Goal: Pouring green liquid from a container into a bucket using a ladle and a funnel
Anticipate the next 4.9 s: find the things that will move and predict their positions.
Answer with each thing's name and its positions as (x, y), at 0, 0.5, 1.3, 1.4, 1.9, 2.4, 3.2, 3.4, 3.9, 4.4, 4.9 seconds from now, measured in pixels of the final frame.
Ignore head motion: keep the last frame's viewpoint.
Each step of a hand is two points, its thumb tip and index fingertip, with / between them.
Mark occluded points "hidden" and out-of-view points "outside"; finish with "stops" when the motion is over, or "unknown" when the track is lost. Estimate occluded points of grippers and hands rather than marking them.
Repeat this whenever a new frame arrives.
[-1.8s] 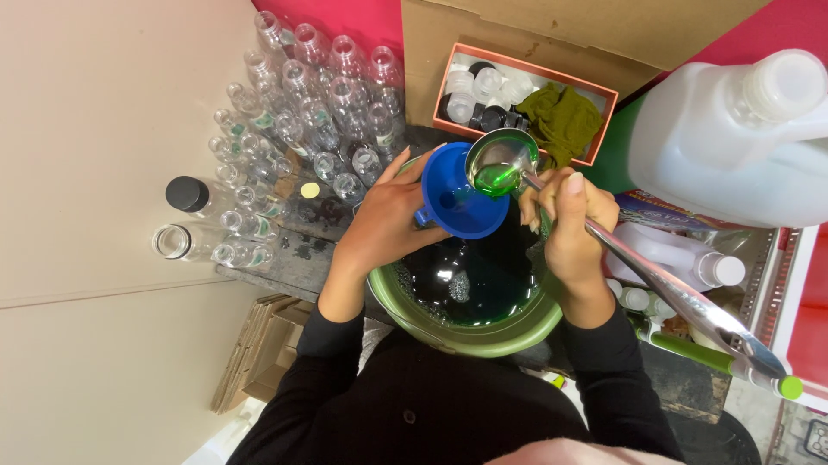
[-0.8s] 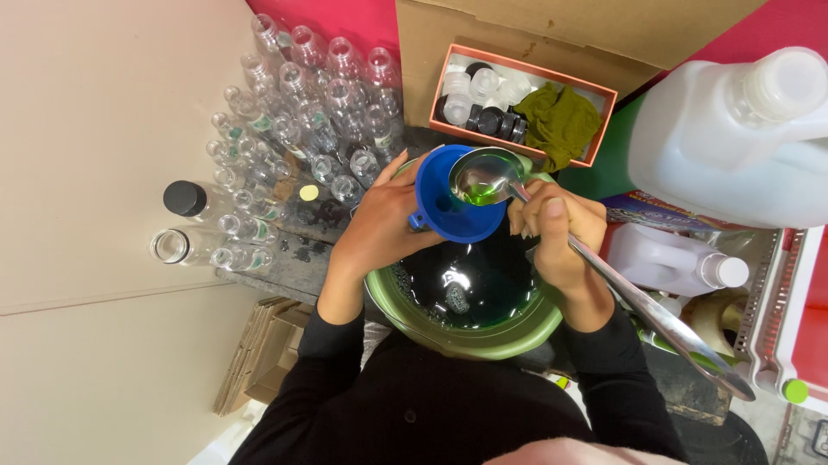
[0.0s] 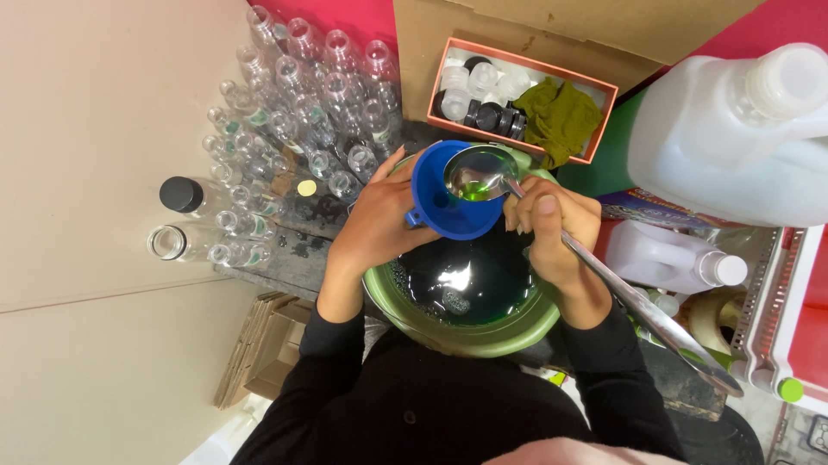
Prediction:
long-handled steel ladle: (583, 253) (585, 255) (595, 248) (626, 241) (562, 252) (549, 259) (578, 249) (581, 249) (579, 249) (584, 246) (604, 242)
left hand: (457, 230)/(453, 187) (455, 233)/(454, 188) (459, 233)/(452, 187) (456, 228)/(450, 208) (458, 231)/(447, 189) stops
right hand: (550, 193)/(524, 235) (562, 206)/(522, 225) (623, 276)/(543, 216) (678, 280)/(578, 206) (487, 223)/(494, 233) (483, 217)/(493, 235) (514, 194)/(508, 227) (514, 193)/(508, 226) (516, 193)/(509, 224) (523, 188)/(510, 218) (545, 179)/(522, 214)

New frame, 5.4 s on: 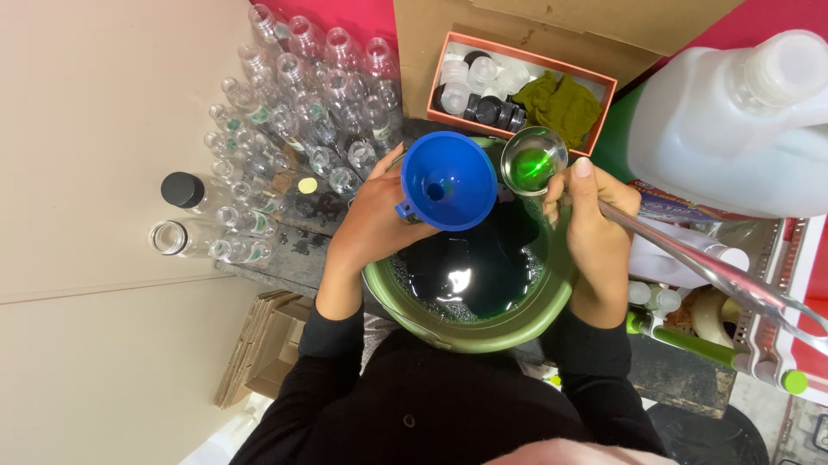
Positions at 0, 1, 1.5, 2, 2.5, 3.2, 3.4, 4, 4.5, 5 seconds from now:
blue plastic funnel on a small bottle: (448, 181) (459, 187) (466, 185) (453, 186) (439, 180) (467, 214) (459, 210) (458, 204) stops
long-handled steel ladle: (637, 227) (592, 238) (572, 252) (626, 236) (602, 249) (574, 253) (570, 251) (624, 237) (660, 241) (614, 253)
left hand: (455, 226)/(447, 185) (456, 230)/(451, 184) (457, 232)/(454, 185) (455, 233)/(447, 191) (453, 231)/(445, 197) (445, 233)/(453, 197) (446, 226)/(454, 185) (429, 223)/(448, 187) (433, 225)/(452, 189) (437, 230)/(454, 191)
right hand: (579, 157)/(547, 198) (526, 168)/(508, 213) (516, 208)/(496, 207) (657, 211)/(568, 207) (559, 195)/(514, 224) (520, 208)/(515, 238) (522, 203)/(515, 237) (585, 180)/(559, 227) (635, 182)/(603, 220) (570, 193)/(553, 236)

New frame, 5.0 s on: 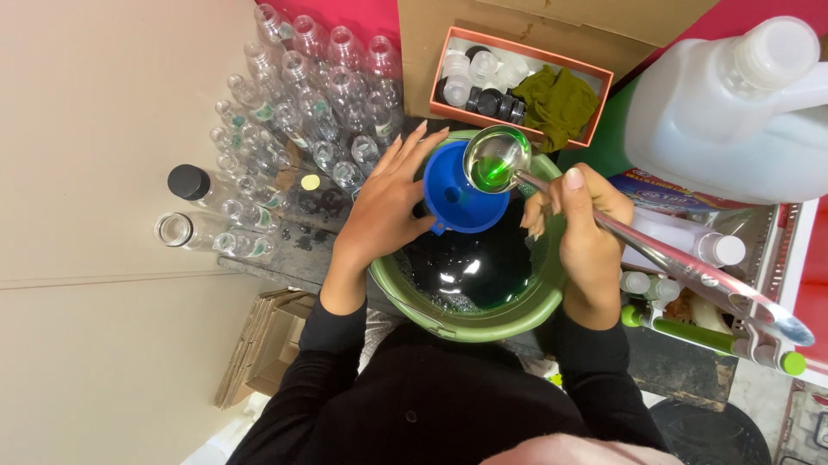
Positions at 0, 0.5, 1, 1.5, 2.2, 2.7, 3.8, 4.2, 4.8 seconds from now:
blue plastic funnel on a small bottle: (464, 187) (468, 190) (467, 193) (465, 189) (446, 167) (453, 175) (460, 193) stops
long-handled steel ladle: (616, 227) (598, 235) (593, 243) (591, 240) (568, 222) (579, 216) (644, 215) (628, 234) (605, 243)
left hand: (440, 216)/(457, 176) (439, 224)/(457, 175) (438, 222)/(458, 178) (437, 217)/(455, 178) (429, 202)/(439, 160) (441, 205)/(445, 159) (441, 213)/(451, 173) (438, 214)/(452, 178) (435, 217)/(452, 180)
right hand: (572, 170)/(555, 214) (564, 183)/(546, 222) (574, 198)/(539, 228) (600, 216)/(544, 212) (506, 189)/(514, 225) (516, 180)/(531, 233) (613, 148)/(585, 209) (595, 163)/(565, 224) (592, 180)/(557, 232)

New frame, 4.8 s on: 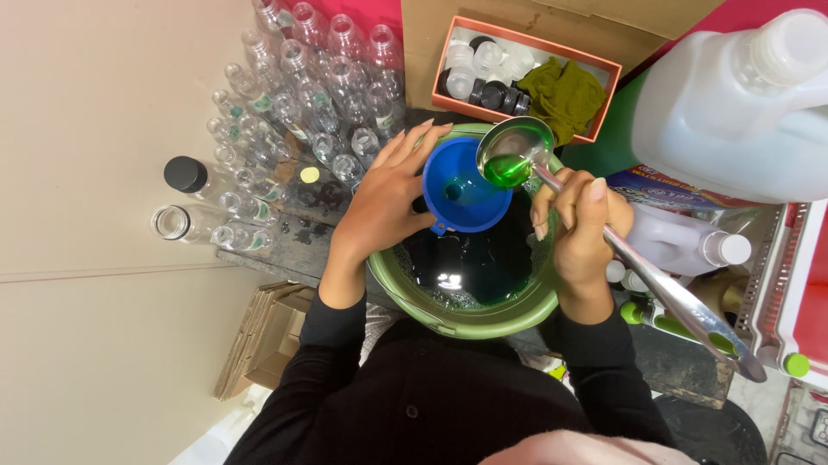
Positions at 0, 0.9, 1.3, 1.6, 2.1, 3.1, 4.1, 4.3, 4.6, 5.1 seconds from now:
blue plastic funnel on a small bottle: (467, 185) (458, 171) (448, 152) (450, 155) (452, 159) (453, 167) (559, 236) (577, 232) (566, 215) (564, 206)
long-handled steel ladle: (613, 242) (617, 230) (580, 208) (574, 210) (581, 213) (623, 204) (792, 277) (776, 286) (748, 295) (724, 290)
left hand: (437, 212)/(456, 174) (432, 202)/(449, 161) (434, 190)/(442, 151) (439, 193)/(443, 151) (441, 194)/(445, 146) (435, 201)/(448, 157) (514, 289)/(538, 250) (526, 281)/(523, 240) (530, 267)/(555, 224) (523, 243)/(541, 207)
right hand: (601, 177)/(563, 230) (605, 206)/(567, 188) (514, 167)/(512, 216) (514, 166)/(510, 211) (508, 174)/(502, 220) (561, 146)/(537, 199) (753, 191)/(708, 258) (739, 205)/(693, 269) (705, 212)/(661, 268) (705, 227)/(641, 266)

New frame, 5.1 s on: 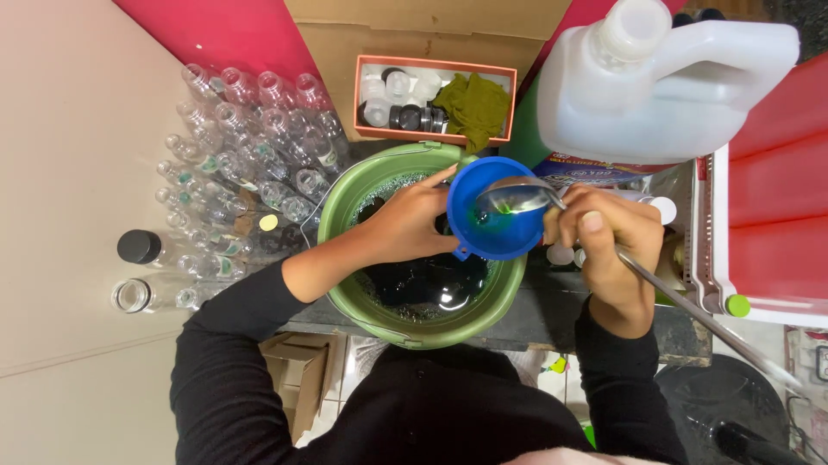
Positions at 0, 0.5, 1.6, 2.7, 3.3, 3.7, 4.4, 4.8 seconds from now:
blue plastic funnel on a small bottle: (497, 209) (483, 205) (387, 184) (415, 202) (419, 208) stops
long-handled steel ladle: (625, 258) (612, 272) (508, 262) (570, 224) (559, 218) (538, 221) (534, 230) (526, 236)
left hand: (469, 251)/(477, 215) (461, 250)/(463, 234) (406, 238)/(387, 195) (405, 243)/(401, 203) (404, 245)/(402, 206) (405, 245)/(403, 207) stops
right hand: (591, 207)/(560, 251) (645, 252)/(575, 239) (453, 216)/(464, 242) (504, 174)/(497, 218) (498, 163)/(488, 209) (481, 176)/(475, 213) (485, 183)/(477, 217) (482, 189)/(473, 223)

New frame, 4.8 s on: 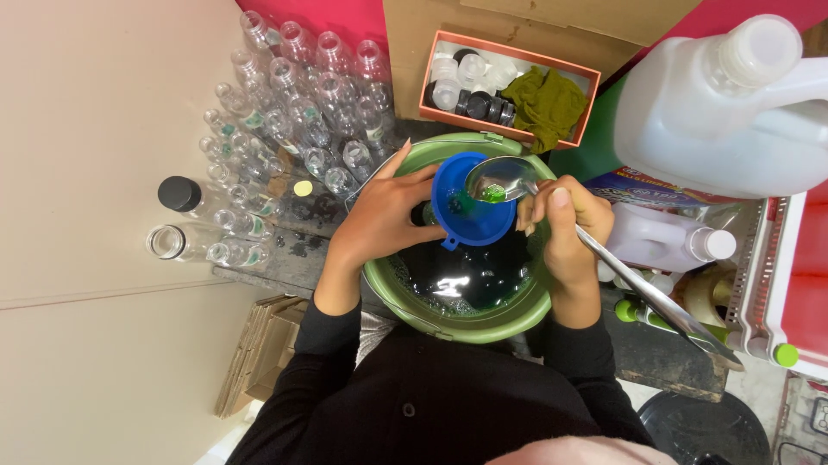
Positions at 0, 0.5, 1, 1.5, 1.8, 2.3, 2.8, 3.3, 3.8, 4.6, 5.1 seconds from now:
blue plastic funnel on a small bottle: (474, 199) (473, 198) (473, 198) (461, 185) (461, 187) (464, 190) (465, 186) (467, 188) (468, 192) (450, 168) (432, 167)
long-handled steel ladle: (590, 244) (582, 247) (595, 243) (603, 234) (549, 252) (553, 254) (603, 239) (666, 234) (606, 245) (624, 235) (560, 252)
left hand: (460, 233)/(458, 190) (459, 234)/(455, 192) (452, 236)/(454, 192) (452, 228)/(449, 188) (450, 226)/(447, 188) (452, 230)/(450, 189) (453, 229)/(449, 188) (457, 230)/(453, 190) (450, 228)/(456, 187) (452, 213)/(453, 174) (450, 207)/(447, 173)
right hand: (554, 187)/(532, 221) (554, 196)/(527, 226) (624, 229)/(549, 204) (534, 181)/(536, 214) (502, 202)/(514, 226) (502, 204)/(514, 232) (549, 175)/(527, 214) (626, 155)/(581, 199) (545, 173)/(521, 221) (640, 182)/(576, 192) (500, 198)/(509, 221)

